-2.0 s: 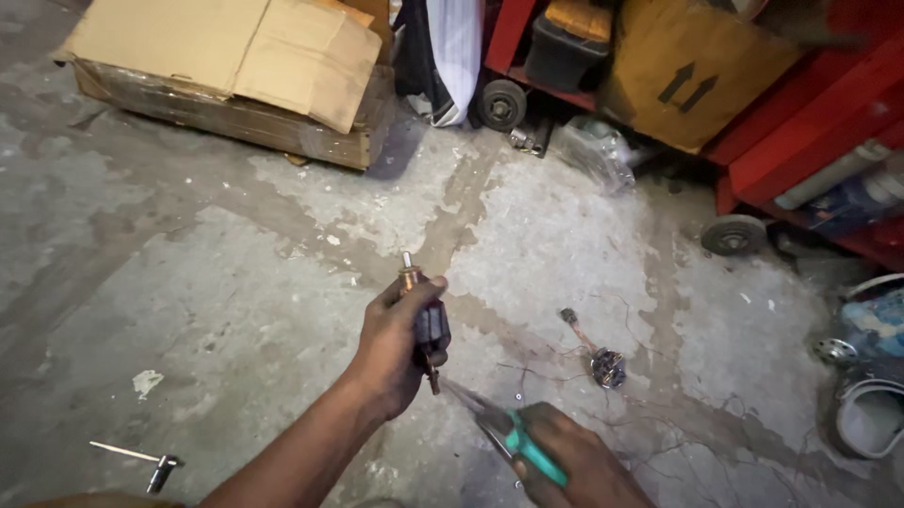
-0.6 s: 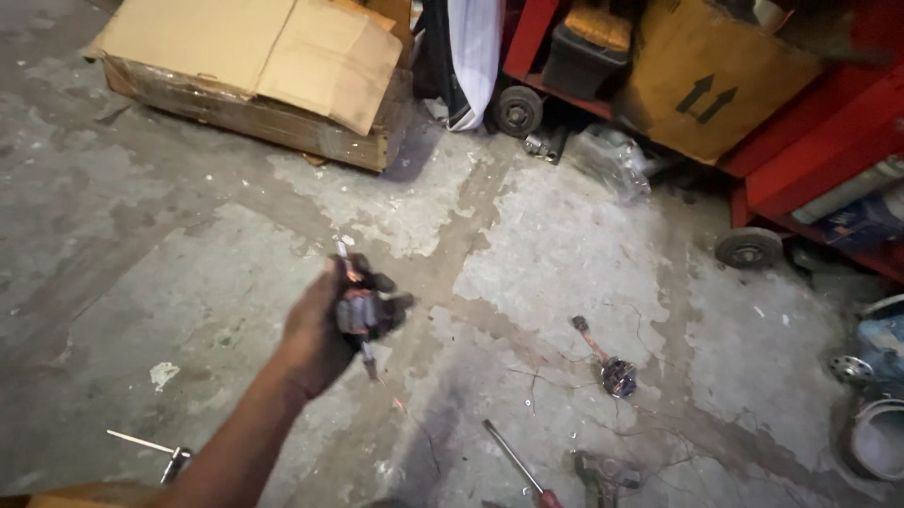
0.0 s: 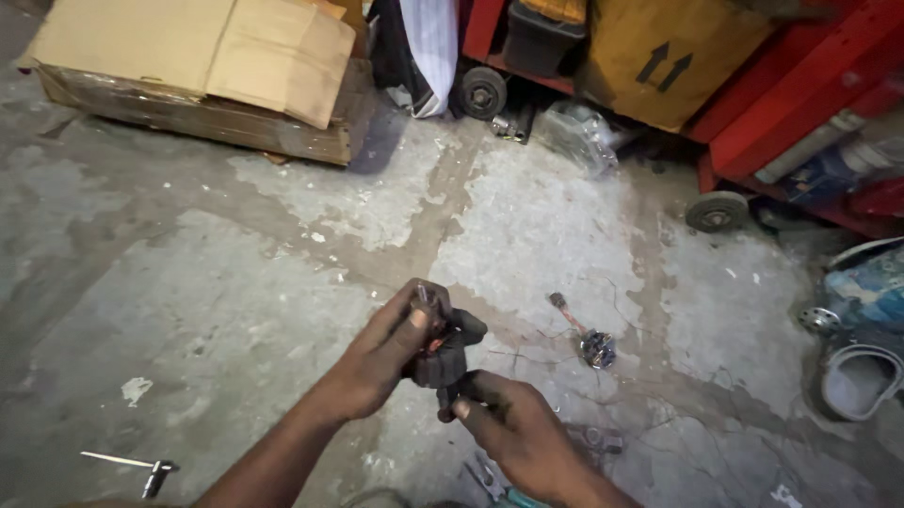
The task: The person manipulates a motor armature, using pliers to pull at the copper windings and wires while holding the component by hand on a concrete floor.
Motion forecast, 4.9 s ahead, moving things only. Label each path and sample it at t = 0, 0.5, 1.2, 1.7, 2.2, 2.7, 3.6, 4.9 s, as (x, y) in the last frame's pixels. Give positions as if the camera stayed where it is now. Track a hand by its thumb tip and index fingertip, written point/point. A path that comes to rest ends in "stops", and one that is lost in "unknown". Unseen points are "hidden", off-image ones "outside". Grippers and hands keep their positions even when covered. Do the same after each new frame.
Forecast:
motor armature with copper windings: (439, 358) (404, 311) (367, 233) (390, 307) (341, 153) (370, 73) (475, 160) (221, 71)
thin copper wire strand: hidden (417, 376) (413, 251) (422, 196) (431, 142) hidden hidden hidden
left hand: (423, 306)/(451, 311) (400, 259)/(397, 271) (383, 218)/(370, 219) (407, 253)/(418, 264) (382, 100)/(368, 109) (383, 36)/(365, 17) (525, 96)/(518, 95) outside/(214, 17)
right hand: (457, 407)/(454, 403) (472, 465)/(462, 456) (640, 299)/(634, 286) (679, 328)/(665, 311) (643, 230)/(640, 203) (588, 206)/(601, 172) (679, 119)/(674, 143) (731, 317)/(710, 323)

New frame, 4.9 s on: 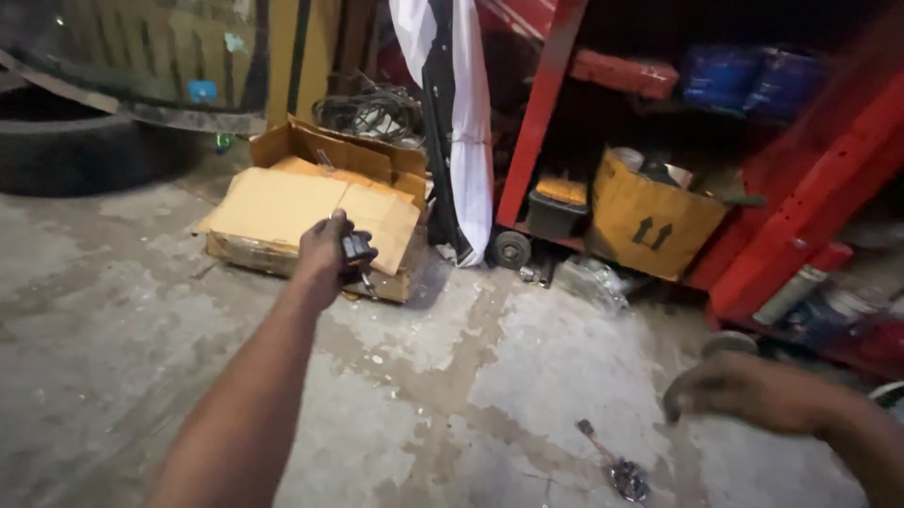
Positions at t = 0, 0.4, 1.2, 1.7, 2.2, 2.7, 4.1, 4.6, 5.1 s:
motor armature with copper windings: (356, 254) (468, 274) (490, 293) (493, 307) (452, 278) (443, 310) (369, 265) (376, 260) (465, 270)
thin copper wire strand: hidden (531, 372) (544, 277) (542, 299) hidden hidden (697, 408) (482, 310) (476, 329)
left hand: (345, 215)/(357, 228) (474, 209)/(499, 218) (510, 255)/(520, 270) (513, 270)/(519, 278) (457, 229)/(468, 245) (473, 282)/(461, 260) (368, 230)/(353, 229) (362, 214)/(375, 220) (464, 209)/(481, 217)
right hand: (680, 407)/(675, 417) (601, 405)/(571, 324) (561, 281)/(551, 296) (568, 305)/(564, 320) (579, 355)/(576, 349) (635, 252)/(643, 240) (698, 330)/(690, 339) (709, 401)/(725, 410) (673, 438)/(526, 332)

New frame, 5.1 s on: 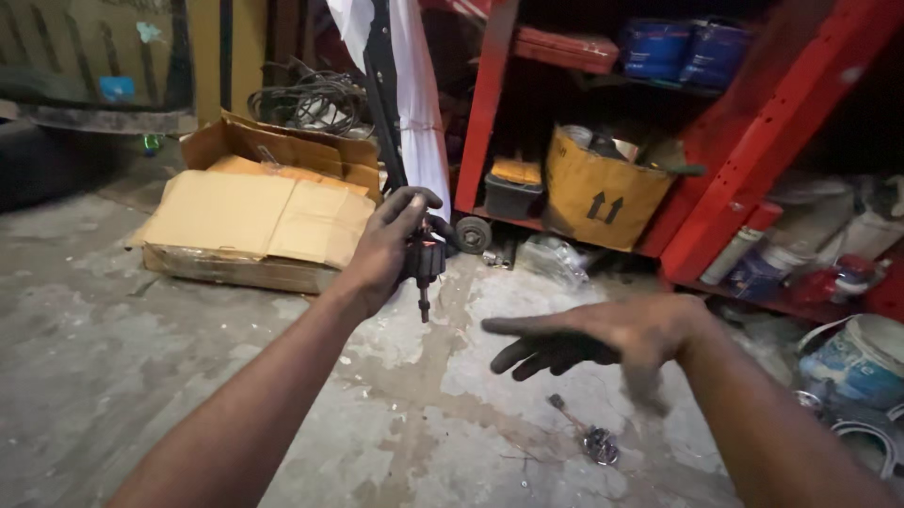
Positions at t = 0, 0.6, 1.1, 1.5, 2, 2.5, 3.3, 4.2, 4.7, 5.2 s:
motor armature with copper windings: (425, 260) (438, 272) (450, 274) (442, 273) (423, 274) (416, 280) (473, 316) (492, 312) (458, 343) (437, 355)
thin copper wire strand: (441, 317) (452, 340) (486, 267) hidden hidden hidden (494, 291) (687, 392) hidden hidden
left hand: (419, 197)/(437, 204) (447, 217)/(467, 219) (457, 225)/(473, 228) (450, 229)/(450, 227) (419, 221)/(429, 227) (432, 239)/(426, 237) (491, 254)/(503, 257) (504, 243)/(498, 241) (487, 291)/(484, 305) (459, 322)/(461, 318)
right hand: (631, 406)/(488, 316) (511, 265)/(510, 271) (497, 285)/(491, 276) (466, 322)/(465, 327) (552, 276)/(556, 272) (536, 296)/(525, 290) (502, 305)/(497, 285) (508, 322)/(510, 314) (641, 291)/(639, 271) (719, 444)/(706, 439)

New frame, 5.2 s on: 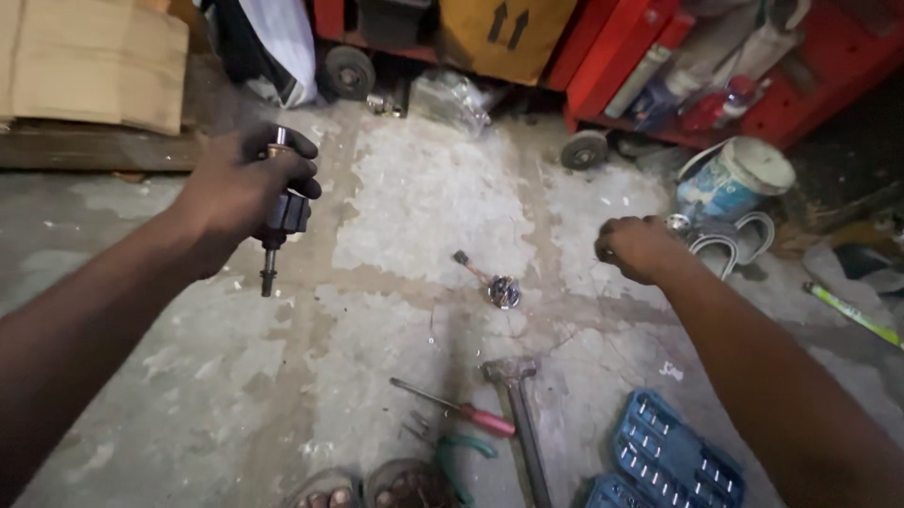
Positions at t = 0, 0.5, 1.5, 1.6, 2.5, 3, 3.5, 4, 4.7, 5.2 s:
motor armature with copper windings: (282, 212) (287, 335) (302, 336) (301, 336) (320, 356) (329, 367) (329, 364) (319, 363) stops
teal-handled needle-nose pliers: (444, 446) (444, 446) (468, 414) (466, 417) (406, 384) (411, 378) (393, 371) (374, 322) (390, 363) (398, 363)
left hand: (304, 161)/(311, 156) (282, 287)/(288, 277) (209, 297)/(345, 285) (206, 302)/(347, 286) (274, 286)/(356, 311) (320, 305)/(367, 318) (315, 298)/(354, 324) (296, 313)/(331, 326) (298, 311)/(334, 329) (311, 306)/(341, 326)
right hand: (612, 261)/(601, 258) (477, 474)/(468, 447) (470, 428)/(473, 410) (475, 429)/(473, 411) (430, 409)/(422, 388) (418, 399)/(420, 385) (395, 388)/(385, 350) (416, 349)/(356, 318) (402, 394)/(376, 355) (412, 390)/(386, 379)

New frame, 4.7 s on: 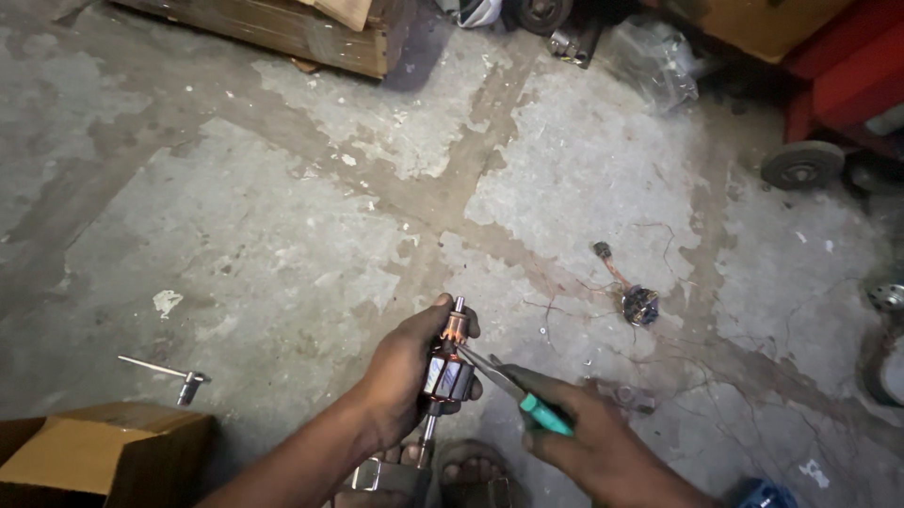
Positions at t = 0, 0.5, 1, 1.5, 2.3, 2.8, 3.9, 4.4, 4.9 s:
motor armature with copper windings: (448, 373) (453, 370) (449, 370) (443, 366) (455, 376) (444, 369) (442, 353) (465, 354) (465, 359)
teal-handled needle-nose pliers: (524, 398) (527, 395) (526, 369) (531, 411) (528, 398) (520, 394) (544, 456) (528, 481) (528, 481)
left hand: (439, 297)/(470, 331) (455, 298)/(485, 336) (445, 304)/(472, 340) (436, 283)/(464, 323) (454, 298)/(481, 341) (444, 291)/(466, 332) (437, 298)/(450, 316) (482, 313)/(474, 321) (489, 321)/(478, 326)
right hand: (526, 437)/(505, 375) (536, 435)/(501, 399) (549, 406)/(516, 343) (553, 453)/(531, 409) (547, 443)/(524, 407) (522, 425)/(532, 414) (552, 480)/(551, 443) (488, 366)/(496, 333) (496, 357)/(498, 356)

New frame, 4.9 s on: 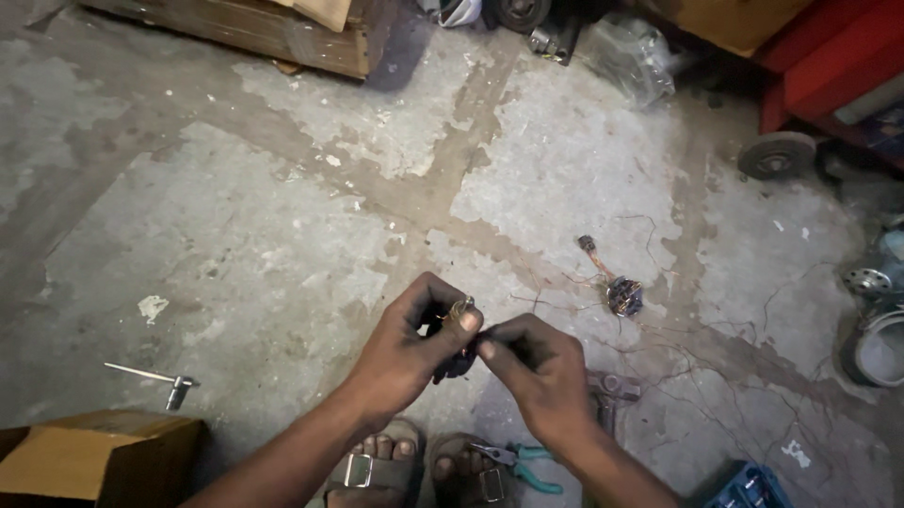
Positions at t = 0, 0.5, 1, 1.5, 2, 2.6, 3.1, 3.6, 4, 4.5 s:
motor armature with copper windings: (453, 350) (428, 332) (431, 353) (447, 327) (447, 308) (449, 318) (425, 307) (417, 328) (415, 329) (427, 334)
thin copper wire strand: (476, 343) (471, 367) (494, 323) (475, 353) (472, 348) (465, 371) (466, 396) (454, 409) (479, 353) (500, 322)
left hand: (476, 312)/(465, 318) (403, 272)/(416, 290) (431, 281)/(455, 311) (459, 280)/(455, 283) (464, 272)/(453, 267) (454, 260)/(446, 264) (385, 253)/(407, 268) (385, 271)/(406, 291) (389, 270)/(407, 301) (423, 286)/(445, 321)
right hand: (485, 349)/(487, 348) (508, 381)/(508, 372) (573, 286)/(568, 277) (560, 361)/(547, 356) (548, 372)/(528, 366) (530, 391)/(513, 384) (541, 414)/(522, 412) (518, 435)/(509, 432) (592, 318)/(582, 305) (634, 262)/(638, 234)

